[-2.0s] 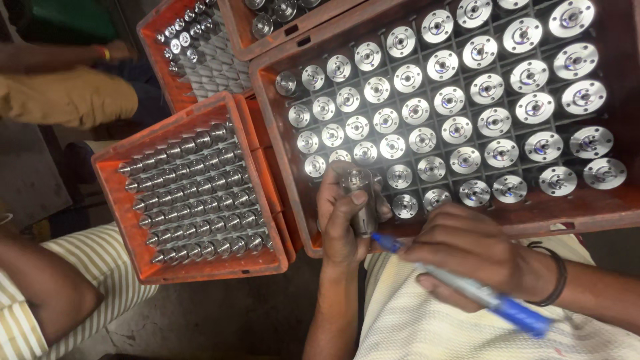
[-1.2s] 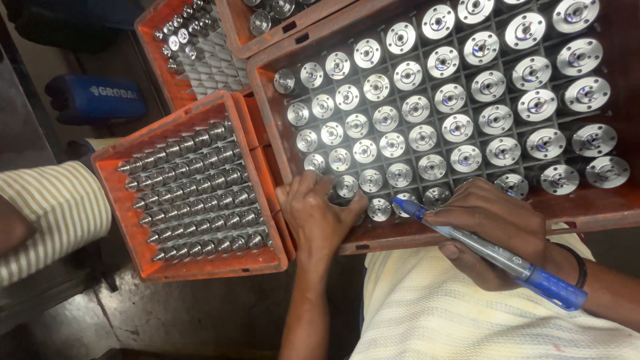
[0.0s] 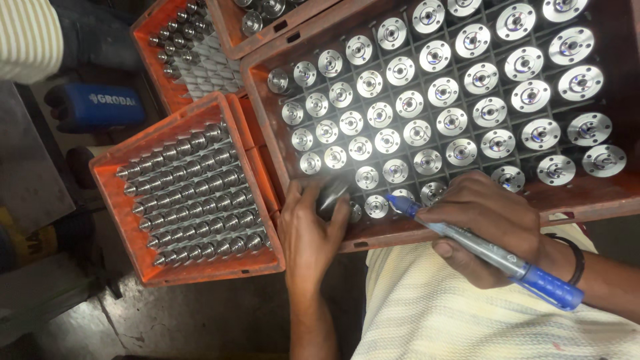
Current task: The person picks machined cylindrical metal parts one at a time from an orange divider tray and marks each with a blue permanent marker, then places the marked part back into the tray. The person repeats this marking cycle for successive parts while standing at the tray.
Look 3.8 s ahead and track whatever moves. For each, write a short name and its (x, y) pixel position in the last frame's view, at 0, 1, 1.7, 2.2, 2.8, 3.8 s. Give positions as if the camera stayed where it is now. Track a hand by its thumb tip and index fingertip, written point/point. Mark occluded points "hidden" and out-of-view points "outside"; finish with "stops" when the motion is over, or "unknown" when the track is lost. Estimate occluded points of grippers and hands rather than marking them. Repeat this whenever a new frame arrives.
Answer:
blue permanent marker: (484, 251) (469, 254) (500, 243) (465, 274) (473, 256) (451, 277)
cylindrical metal part: (333, 195) hidden (345, 182) stops
cylindrical metal part: (360, 148) (360, 148) (360, 148) (346, 167) (371, 182) (360, 150)
cylindrical metal part: (335, 157) (335, 157) (335, 157) (335, 157) (335, 157) (339, 181)
left hand: (344, 195)/(329, 179) (353, 168)/(368, 150) (374, 172)/(349, 151) (321, 154)/(349, 136) (362, 168)/(368, 148) (315, 167)/(341, 148)
right hand: (434, 239)/(426, 213) (418, 253)/(412, 229) (449, 233)/(444, 206) (426, 247)/(422, 226) (423, 250)/(416, 224) (415, 247)/(409, 227)

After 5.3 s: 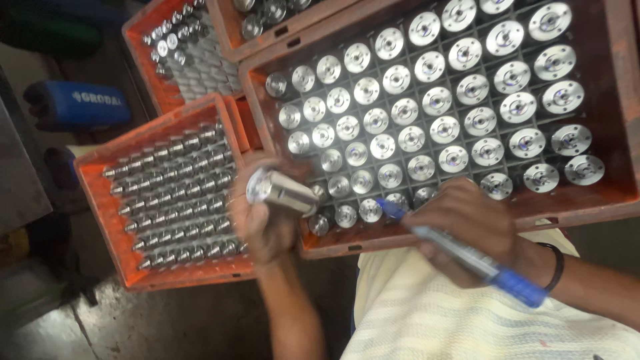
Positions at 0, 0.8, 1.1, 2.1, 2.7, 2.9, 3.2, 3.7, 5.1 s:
blue permanent marker: (462, 252) (435, 280) (458, 253) (486, 247) (454, 268) (453, 271) (477, 262) (501, 255) (459, 275)
cylindrical metal part: (283, 192) (332, 201) (302, 173) (306, 168) stops
cylindrical metal part: (346, 215) (346, 215) (346, 215) (298, 247) (350, 210) (347, 210) (333, 225) hidden hidden
cylindrical metal part: (371, 210) (371, 210) (371, 210) (371, 210) (371, 210) (371, 210) (371, 210) (353, 217) (364, 199)
left hand: (272, 193)/(277, 166) (332, 186)/(331, 168) (306, 185)/(298, 172) (277, 238)/(303, 204) (332, 189)/(345, 176) (333, 195)/(343, 180) (347, 228)/(339, 204) (362, 219)/(350, 197) (362, 183)/(363, 161)
right hand: (414, 247)/(409, 227) (396, 263)/(388, 242) (415, 245)/(409, 221) (434, 236)/(429, 213) (401, 266)/(392, 249) (401, 268)/(393, 251) (425, 250)/(416, 230) (452, 239)/(448, 213) (414, 261)/(408, 238)

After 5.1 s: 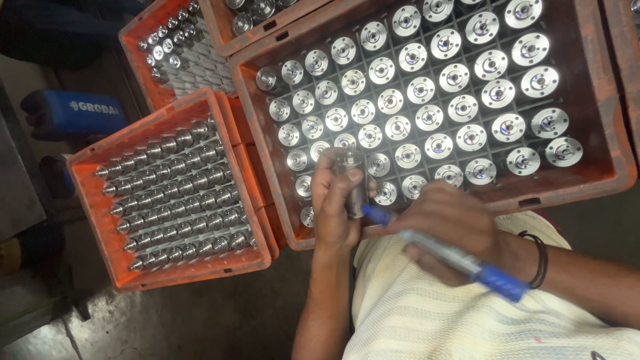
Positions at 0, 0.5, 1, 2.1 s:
blue permanent marker: (445, 253) (503, 224) (523, 228) (531, 233)
cylindrical metal part: (353, 185) (357, 202) hidden hidden
cylindrical metal part: (385, 193) (385, 193) (354, 193) (376, 196)
left hand: (351, 170)/(352, 150) (369, 214)/(357, 194) (363, 186)/(366, 154) (386, 198)/(374, 183)
right hand: (401, 242)/(394, 219) (457, 217)/(450, 189) (467, 217)/(460, 195) (482, 224)/(473, 200)

